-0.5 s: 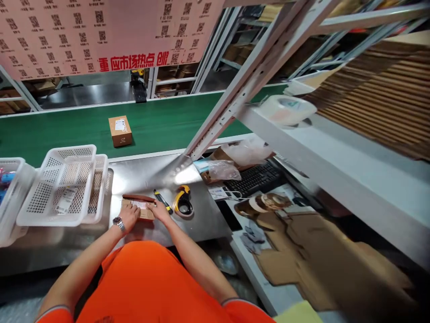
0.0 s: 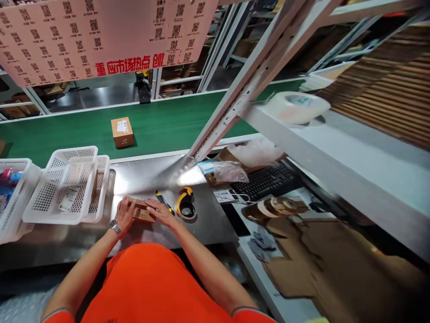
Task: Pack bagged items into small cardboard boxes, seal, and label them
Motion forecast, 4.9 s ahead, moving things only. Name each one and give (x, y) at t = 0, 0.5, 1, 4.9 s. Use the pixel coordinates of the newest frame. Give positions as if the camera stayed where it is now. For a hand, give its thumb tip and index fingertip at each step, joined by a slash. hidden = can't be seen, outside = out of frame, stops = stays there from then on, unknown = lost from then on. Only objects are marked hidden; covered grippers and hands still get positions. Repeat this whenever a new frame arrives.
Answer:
yellow tape dispenser: (185, 204) (185, 202) (156, 198) (199, 213)
left hand: (132, 216)/(137, 202) (131, 211)/(137, 204) (132, 210)/(138, 201) (69, 195)/(65, 197)
right hand: (147, 209)/(142, 205) (172, 206)/(186, 199) (164, 194)/(160, 192) (169, 211)/(171, 202)

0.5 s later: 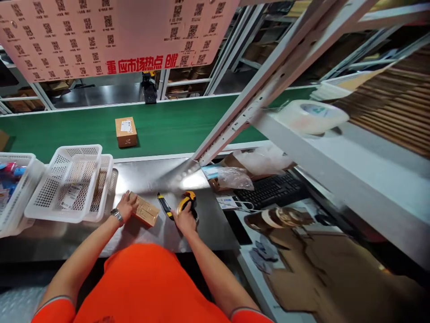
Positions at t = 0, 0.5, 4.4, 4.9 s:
yellow and black utility knife: (165, 206) hidden (173, 202) (177, 200)
yellow tape dispenser: (187, 205) (159, 200) (201, 217) (201, 217)
left hand: (132, 212)/(138, 205) (133, 211)/(139, 202) (71, 192)/(67, 194) unknown
right hand: (174, 209)/(188, 202) (167, 196)/(162, 194) (171, 214)/(173, 205) (140, 221)/(137, 207)

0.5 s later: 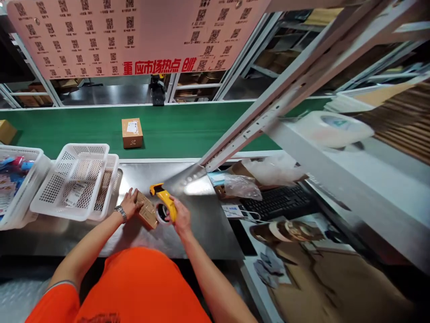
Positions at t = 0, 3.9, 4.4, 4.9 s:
small taped cardboard box: (146, 212) (147, 210) (143, 209) (152, 195)
yellow tape dispenser: (164, 204) (205, 223) stops
left hand: (136, 212)/(143, 203) (76, 189)/(72, 191) unknown
right hand: (173, 200)/(167, 198) (174, 218)/(176, 209) (143, 223)/(140, 209) (146, 201)/(143, 198)

